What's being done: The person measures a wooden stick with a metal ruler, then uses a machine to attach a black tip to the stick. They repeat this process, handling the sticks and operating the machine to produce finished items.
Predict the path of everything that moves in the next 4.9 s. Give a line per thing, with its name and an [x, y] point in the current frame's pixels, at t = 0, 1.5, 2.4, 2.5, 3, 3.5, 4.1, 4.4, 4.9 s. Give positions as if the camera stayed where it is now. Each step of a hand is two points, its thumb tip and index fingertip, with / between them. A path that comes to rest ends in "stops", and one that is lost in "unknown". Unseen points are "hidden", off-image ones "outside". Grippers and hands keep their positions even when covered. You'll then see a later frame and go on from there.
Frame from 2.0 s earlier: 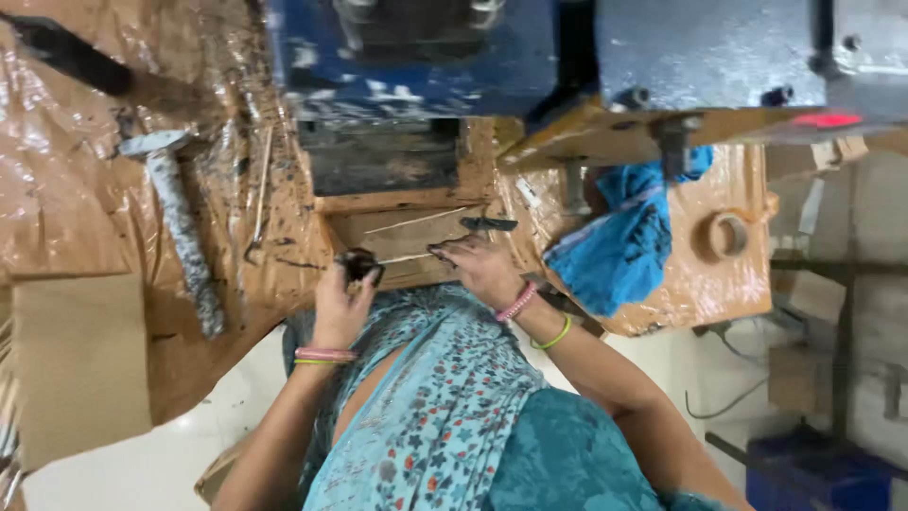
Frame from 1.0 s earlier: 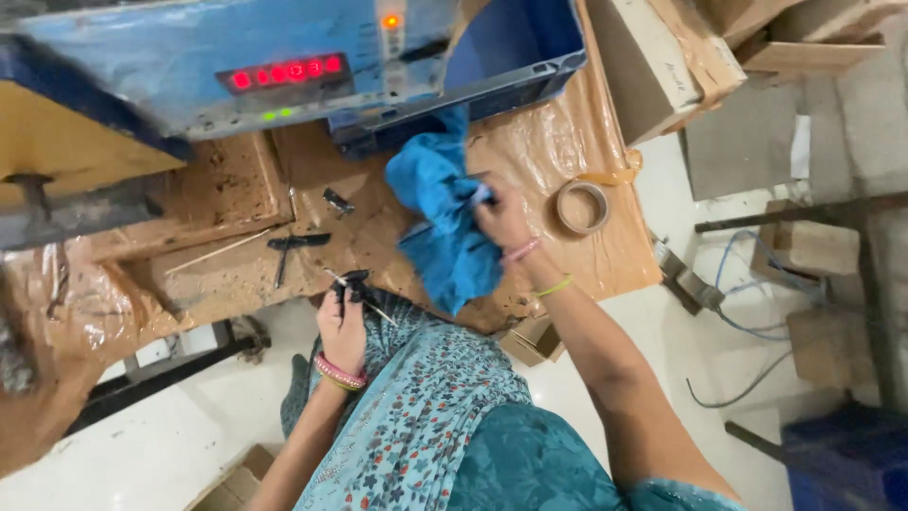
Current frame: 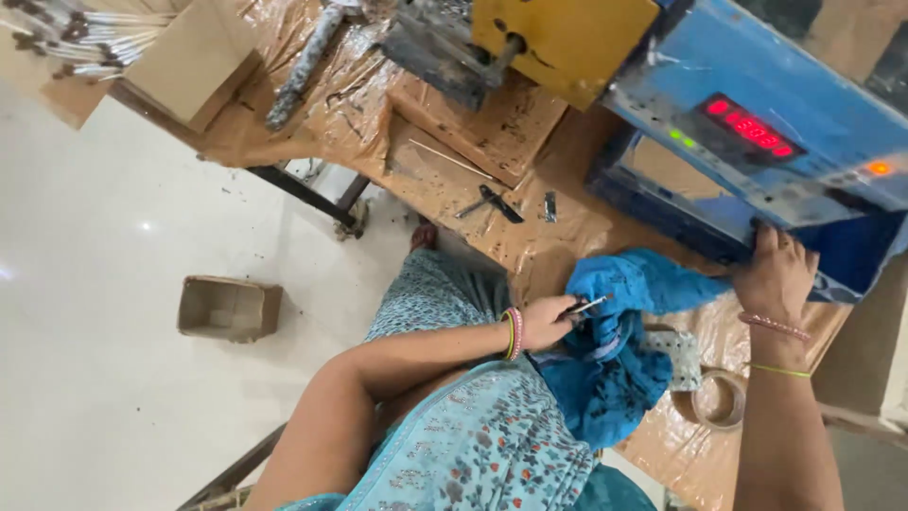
thin wooden paintbrush: [579, 308] [663, 287] [592, 303] [600, 300] [631, 276] [620, 296] [636, 337] [644, 375] [615, 414]
steel ruler: hidden hidden hidden hidden hidden [816, 305] outside outside [716, 347]
blue plastic bin: [738, 213] [783, 204] [736, 230] [740, 223] [670, 217] stops
left hand: [571, 323]/[579, 311] [668, 298]/[676, 299] [592, 319]/[609, 309] [590, 304]/[606, 276] [619, 259]/[628, 227] [602, 271]/[615, 242] [620, 311]/[641, 294] [630, 349]/[651, 337] [605, 392]/[626, 380]
right hand: [738, 257]/[761, 239] [711, 252]/[715, 241] [756, 292]/[767, 282] [749, 298]/[759, 288] [755, 288]/[762, 280] [842, 330]/[825, 338] outside outside [616, 507]/[613, 507]

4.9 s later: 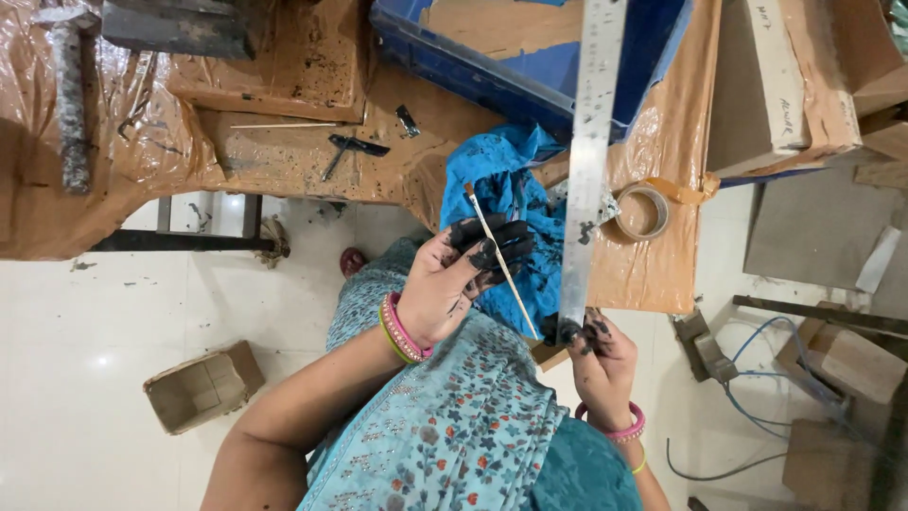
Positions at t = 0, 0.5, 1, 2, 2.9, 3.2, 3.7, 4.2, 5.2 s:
thin wooden paintbrush: [502, 261] [431, 297] [262, 318] [156, 314] [143, 316] [149, 309] [145, 310] [160, 304] [165, 307]
steel ruler: [593, 142] [448, 172] [268, 182] [147, 175] [149, 165] [154, 162] [149, 167] [150, 166] [138, 165]
left hand: [481, 247]/[499, 224] [418, 282]/[431, 256] [240, 307]/[259, 281] [138, 312]/[146, 281] [119, 314]/[128, 297] [126, 315]/[133, 305] [132, 315]/[140, 293] [137, 303]/[148, 285] [139, 297]/[144, 297]
right hand: [577, 337]/[575, 338] [488, 364]/[485, 340] [366, 376]/[362, 353] [314, 369]/[307, 342] [298, 368]/[287, 345] [298, 368]/[288, 350] [290, 369]/[277, 349] stops

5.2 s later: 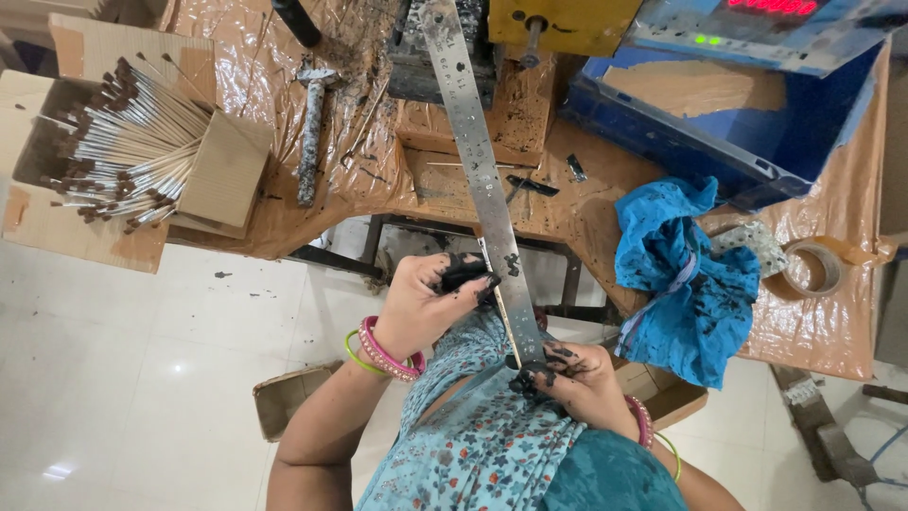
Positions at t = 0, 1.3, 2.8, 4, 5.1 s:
thin wooden paintbrush: [499, 298] [617, 316] hidden hidden hidden
steel ruler: [482, 180] [617, 248] [592, 160] stops
left hand: [482, 286]/[482, 287] [609, 305]/[608, 303] [364, 163]/[355, 144] [380, 60]/[389, 46] [347, 198]/[346, 175]
right hand: [536, 378]/[526, 355] [643, 376]/[636, 358] [648, 196]/[680, 168] [471, 92]/[474, 105] [361, 213]/[367, 185]

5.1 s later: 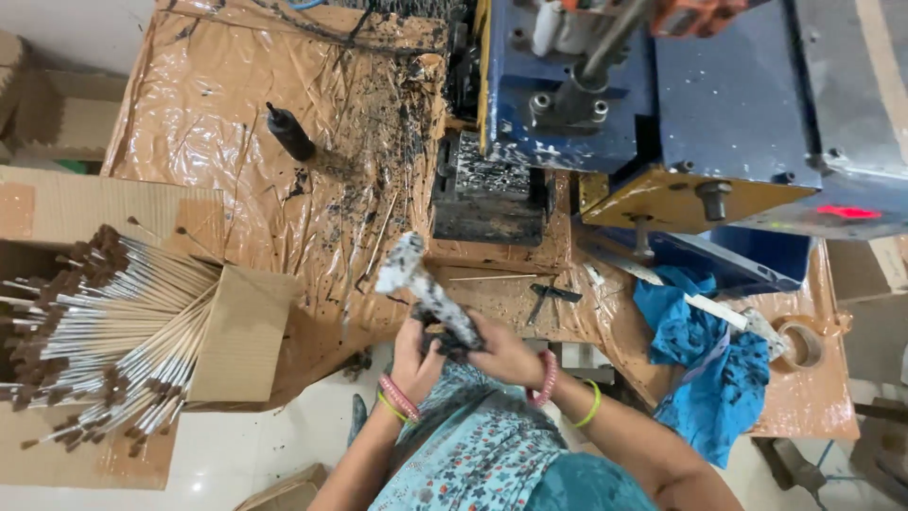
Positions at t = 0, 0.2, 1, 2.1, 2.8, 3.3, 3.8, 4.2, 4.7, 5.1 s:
paint-spattered hammer: [433, 295] [547, 333] [638, 286] stops
left hand: [431, 335]/[425, 310] [452, 296]/[450, 261] [475, 218]/[440, 138] [476, 213]/[436, 129] [474, 217]/[440, 129] [470, 217]/[437, 129] [470, 214]/[434, 130] [470, 212]/[437, 122] [469, 217]/[434, 133] [470, 216]/[438, 125]
right hand: [457, 354]/[452, 319] [552, 378]/[551, 351] [566, 260]/[594, 236] [609, 231]/[615, 214] [608, 232]/[618, 210] [631, 223]/[629, 212] [595, 231]/[598, 213] [566, 228]/[581, 218] [552, 226]/[559, 210] [543, 229]/[547, 223]

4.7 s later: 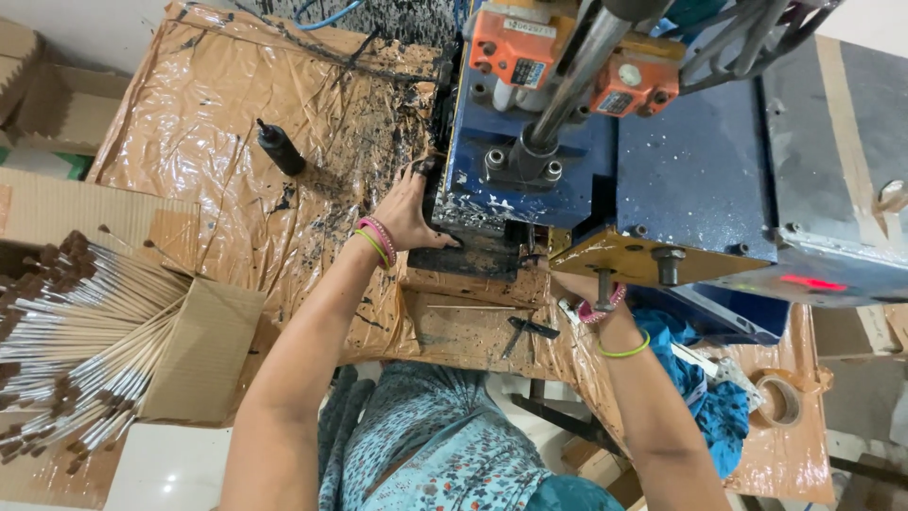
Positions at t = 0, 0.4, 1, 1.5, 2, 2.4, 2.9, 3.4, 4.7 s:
paint-spattered hammer: [613, 334] [613, 334] [613, 334] [613, 334] [626, 338] [621, 341] [558, 340] [618, 355] hidden
right hand: [539, 262]/[547, 245] [530, 263]/[535, 257] [539, 264]/[553, 232] [527, 268]/[540, 242] [622, 357]/[636, 330] [599, 344]/[622, 328] [543, 319]/[553, 294] [609, 361]/[619, 324] [533, 253]/[549, 211]

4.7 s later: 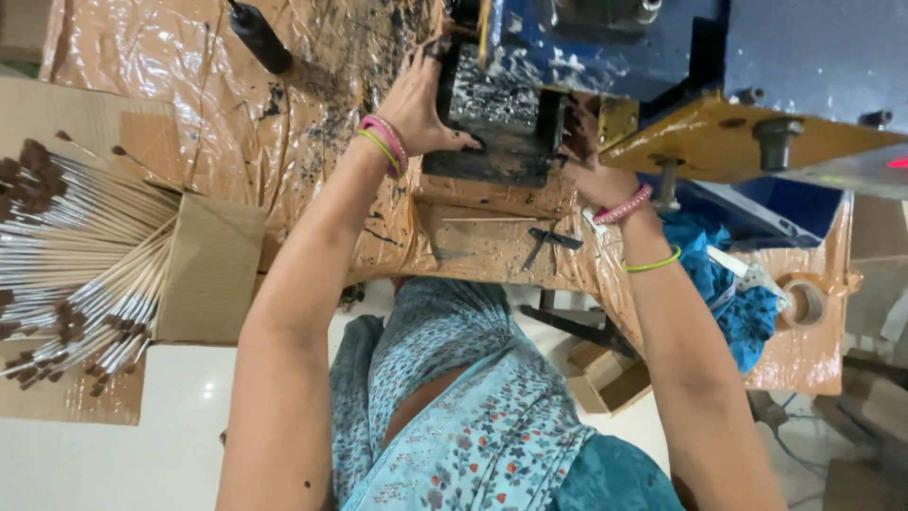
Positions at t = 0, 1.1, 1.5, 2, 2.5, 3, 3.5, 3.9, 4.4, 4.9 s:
thin wooden paintbrush: [492, 220] [509, 258] [513, 258] [507, 241] [392, 149] [399, 149] [368, 152] [435, 157] [489, 162] [495, 129]
left hand: [475, 146]/[440, 39] [499, 293]/[501, 292] [459, 267]/[459, 257] [437, 242]/[440, 237] [329, 176]/[334, 180] [317, 173]/[327, 174] [328, 155]/[334, 151] [346, 151]/[355, 150] [417, 148]/[424, 153] [432, 116]/[438, 118]
right hand: [560, 165]/[580, 114] [511, 313]/[507, 286] [578, 294]/[564, 279] [599, 259]/[584, 238] [707, 216]/[792, 183] [705, 237]/[789, 219] [696, 215]/[812, 198] [702, 256]/[723, 255] [573, 196]/[577, 170] [572, 185]/[568, 183]

